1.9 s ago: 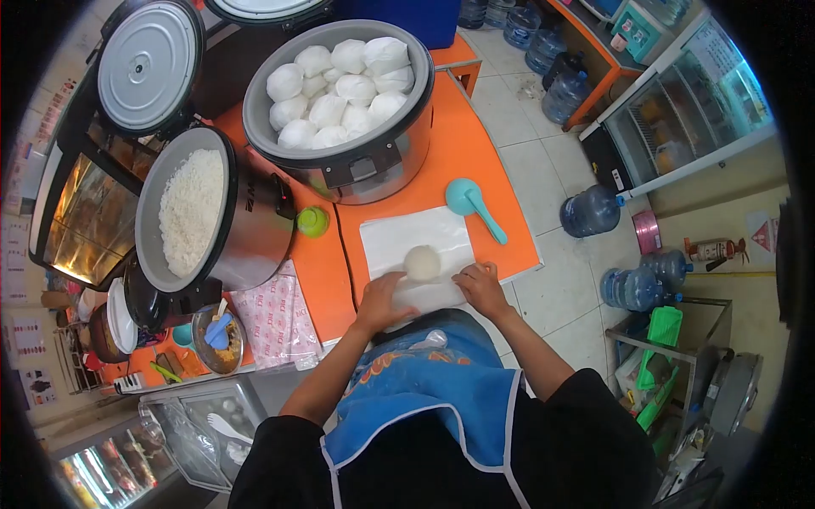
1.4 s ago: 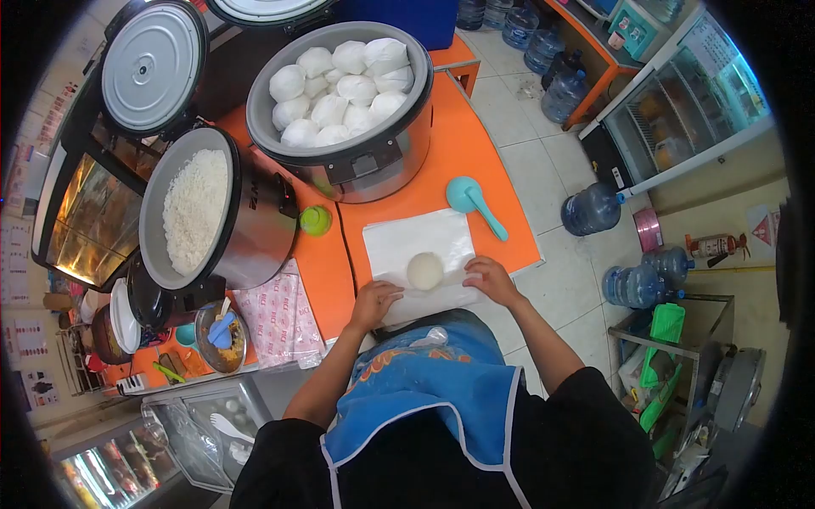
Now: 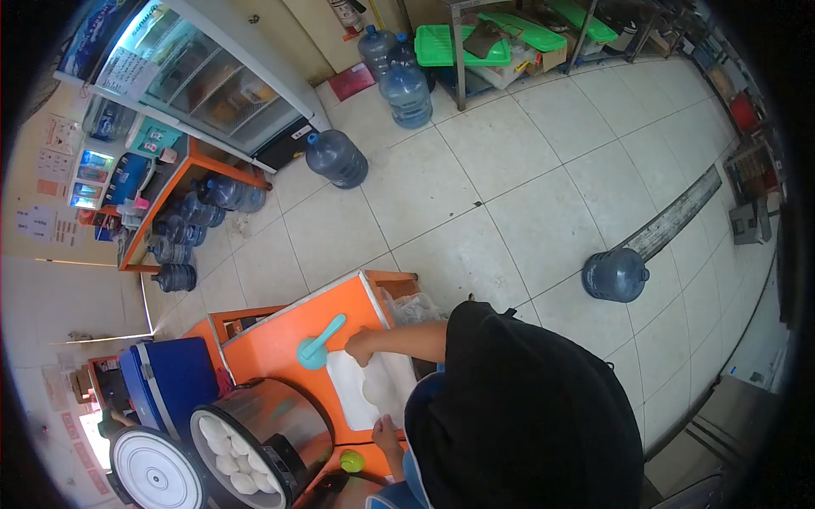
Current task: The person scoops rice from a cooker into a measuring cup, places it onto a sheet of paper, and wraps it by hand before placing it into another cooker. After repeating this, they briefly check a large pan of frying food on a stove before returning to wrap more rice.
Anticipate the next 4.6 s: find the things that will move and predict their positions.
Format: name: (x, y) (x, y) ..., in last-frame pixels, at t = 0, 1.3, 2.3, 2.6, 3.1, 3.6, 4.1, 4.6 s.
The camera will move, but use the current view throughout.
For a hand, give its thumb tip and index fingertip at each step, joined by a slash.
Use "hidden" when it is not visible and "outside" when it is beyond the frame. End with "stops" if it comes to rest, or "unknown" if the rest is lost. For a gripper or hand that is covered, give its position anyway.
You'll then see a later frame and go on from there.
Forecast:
white paper wrap with rice portion: (378, 388) (371, 393) (376, 392) (377, 391) (382, 388) (380, 389) (377, 415) (337, 476)
left hand: (386, 413)/(391, 413) (347, 419)/(339, 417) (384, 413)/(377, 411) (386, 411)/(371, 412) (389, 406)/(383, 404) (385, 410)/(364, 407) (377, 437)/(357, 437) (342, 501)/(311, 504)
right hand: (369, 359)/(368, 356) (335, 390)/(321, 396) (372, 372)/(365, 382) (376, 380)/(355, 385) (365, 383)/(366, 382) (360, 385)/(357, 382) (363, 428)/(359, 419) (297, 485)/(313, 491)

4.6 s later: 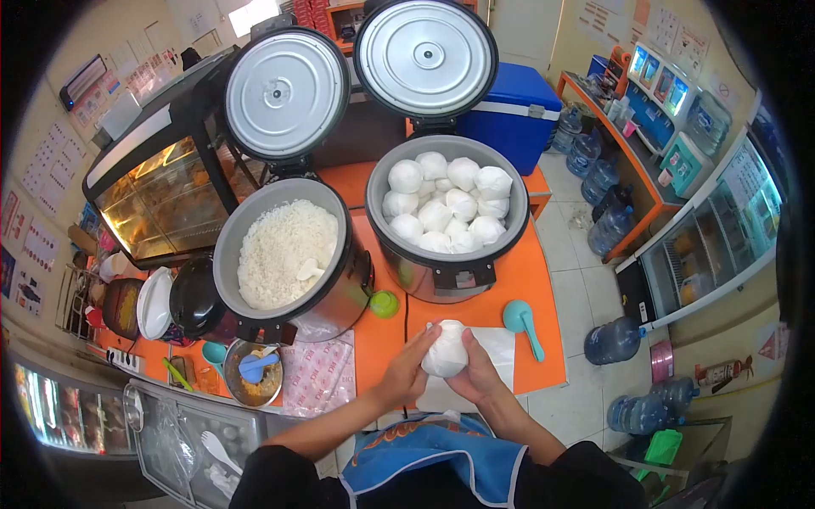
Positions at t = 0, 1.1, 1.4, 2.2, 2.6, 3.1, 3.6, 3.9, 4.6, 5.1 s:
teal measuring scoop: (521, 321) (521, 321) (520, 319) (232, 271) (252, 231) (276, 280) (278, 299) (269, 279) (290, 297) (275, 289)
white rice paddle: (308, 270) (308, 270) (308, 270) (306, 269) (320, 270) (343, 245) (383, 281) (406, 296) (391, 309) (386, 303)
white paper wrap with rice portion: (444, 350) (398, 202) stops
left hand: (431, 364)/(437, 326) (436, 383)/(439, 354) (448, 392)/(451, 355) (208, 306)/(211, 300) (227, 241)/(226, 238) (248, 275)/(249, 277) (251, 289)/(252, 288) (237, 264)/(246, 267) (260, 285)/(266, 283) (242, 275)/(260, 271)
right hand: (471, 321)/(438, 320) (521, 213)/(521, 214) (533, 335)/(541, 332) (292, 281)/(298, 276) (311, 268)/(311, 266) (331, 249)/(324, 240) (373, 296)/(372, 285) (387, 311)/(384, 302) (362, 324)/(364, 314) (354, 319)/(357, 302)

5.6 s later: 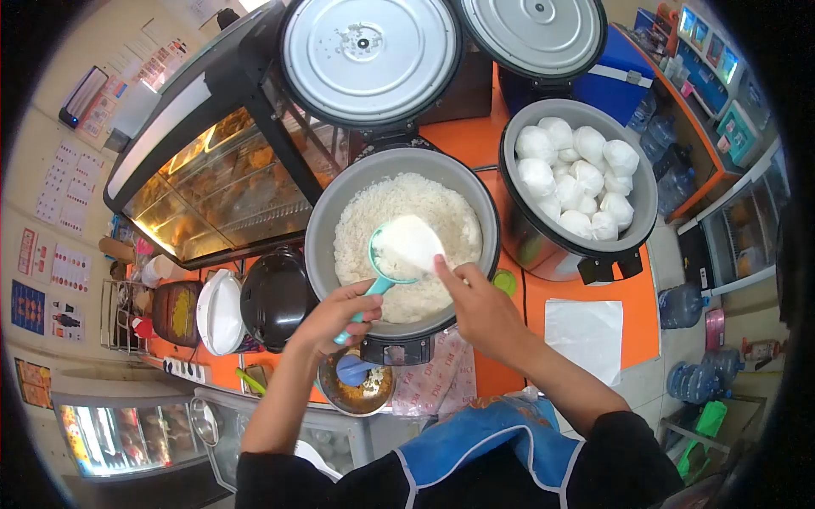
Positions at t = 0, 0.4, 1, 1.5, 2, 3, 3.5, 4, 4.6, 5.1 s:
teal measuring scoop: (388, 262) (374, 270) (357, 281) (503, 338) (613, 340) (642, 303) stops
white rice paddle: (415, 244) (391, 226) (396, 216) (420, 244) stops
left hand: (379, 297)/(390, 289) (372, 309)/(377, 303) (364, 324)/(368, 313) (494, 385)/(503, 370) (547, 394)/(545, 385) (575, 359)/(571, 356) (568, 384)/(570, 376) (569, 349)/(557, 351) (579, 327)/(579, 316) (582, 323)/(582, 315)
right hand: (463, 301)/(441, 257) (433, 267)/(408, 236) (418, 243)/(401, 221) (517, 348)/(494, 329) (617, 352)/(622, 336) (623, 362)/(629, 342) (622, 379)/(621, 376) (616, 347)/(616, 343) (602, 370)/(603, 355) (615, 323)/(613, 309)

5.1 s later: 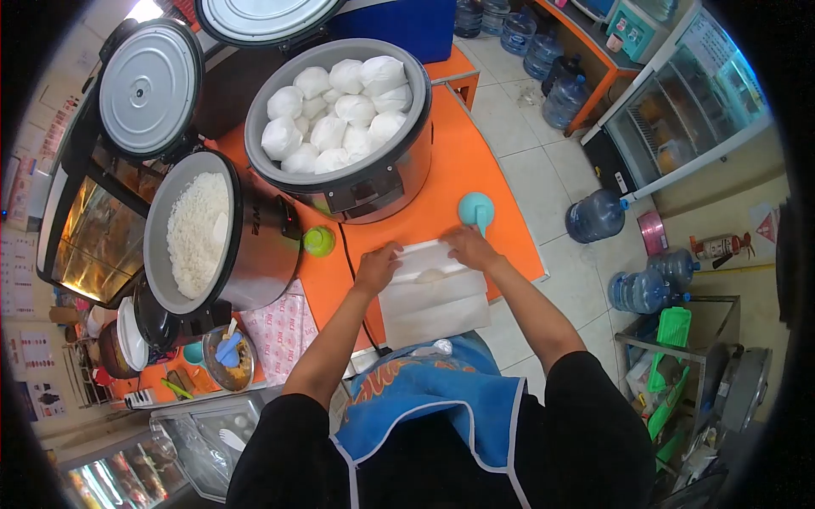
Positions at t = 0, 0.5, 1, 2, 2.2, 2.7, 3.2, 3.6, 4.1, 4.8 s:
white paper wrap with rice portion: (430, 279) (430, 282) (423, 283) (423, 290) (424, 291) (419, 286) (422, 287) (421, 290) (418, 310) (372, 302)
left hand: (401, 259)/(399, 250) (404, 277)/(406, 273) (387, 265)/(385, 259) (402, 298)/(407, 294) (404, 300)/(408, 291) (405, 298)/(398, 284) (403, 295)/(400, 284) (408, 300)/(409, 275) (407, 319)/(406, 294) (376, 341)/(351, 273)
right hand: (450, 250)/(443, 235) (470, 261)/(463, 260) (452, 239)/(446, 238) (459, 279)/(447, 276) (457, 283)/(445, 277) (447, 277)/(439, 269) (441, 268)/(440, 268) (438, 265)/(438, 256) (419, 305)/(419, 292) (384, 278)/(360, 272)

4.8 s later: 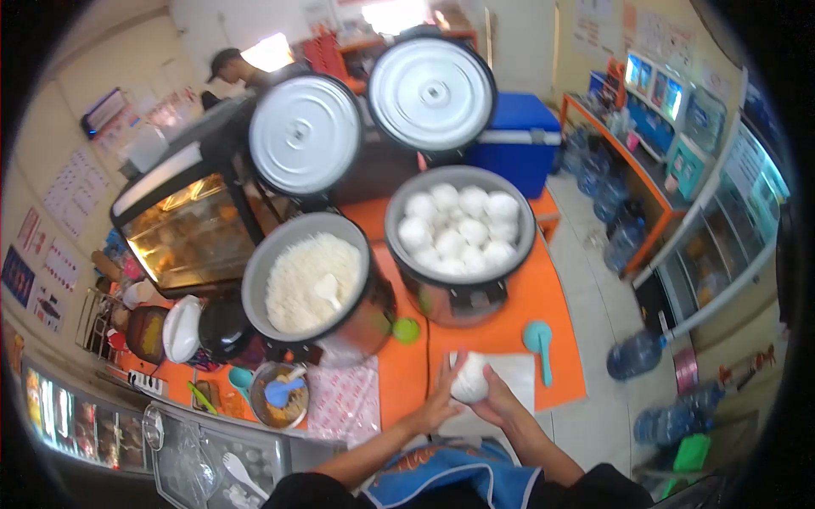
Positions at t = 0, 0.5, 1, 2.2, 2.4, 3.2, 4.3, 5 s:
teal measuring scoop: (539, 341) (539, 341) (539, 341) (559, 331) (484, 355) (263, 250) (229, 274) (221, 318)
white rice paddle: (329, 289) (329, 289) (329, 289) (329, 289) (329, 289) (320, 286) (292, 235) (267, 253)
white paper wrap with rice portion: (469, 378) (448, 231) (438, 254) (432, 256) stops
left hand: (469, 405)/(460, 353) (393, 397)/(395, 369) (353, 396)/(350, 379) (483, 397)/(477, 364) (475, 385)/(476, 364) (224, 275)/(224, 263) (197, 291)/(198, 275) (194, 334)/(192, 321)
right hand: (485, 361)/(461, 356) (440, 218)/(444, 214) (428, 246)/(441, 239) (545, 357)/(542, 357) (471, 395)/(464, 387) (330, 308)/(338, 301) (306, 234)/(307, 233) (280, 245)/(283, 247)

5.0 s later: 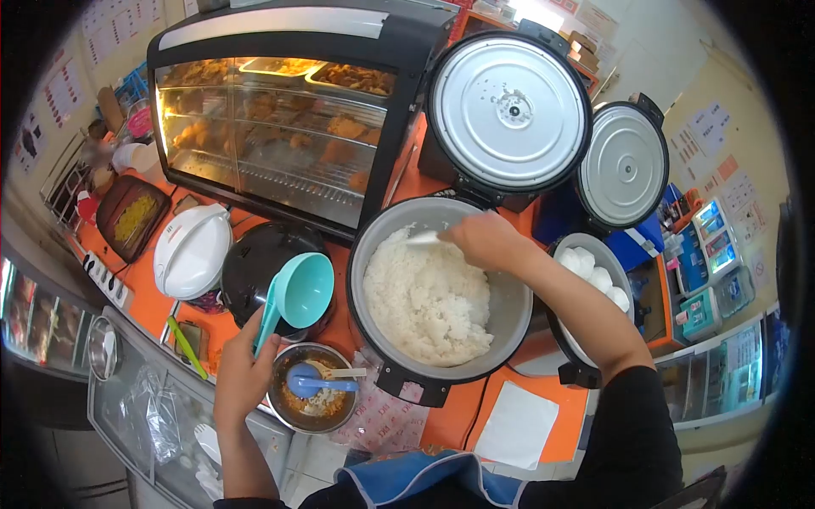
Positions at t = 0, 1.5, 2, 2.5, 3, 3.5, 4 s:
teal measuring scoop: (299, 293) (446, 339) (441, 344) (433, 331) (450, 286) stops
white rice paddle: (424, 238) (560, 322) (554, 311) (545, 309) (494, 279) (480, 281) (483, 284)
left hand: (275, 335)/(269, 304) (417, 334)/(419, 330) (414, 331)/(419, 330) (410, 319)/(414, 314) (437, 321)/(434, 310) (433, 326)/(434, 322) (431, 339)/(430, 329)
right hand: (460, 245)/(455, 245) (570, 349)/(565, 330) (558, 340)/(555, 317) (548, 345)/(544, 319) (505, 333)/(500, 295) (496, 333)/(487, 298) (493, 311)/(489, 286)

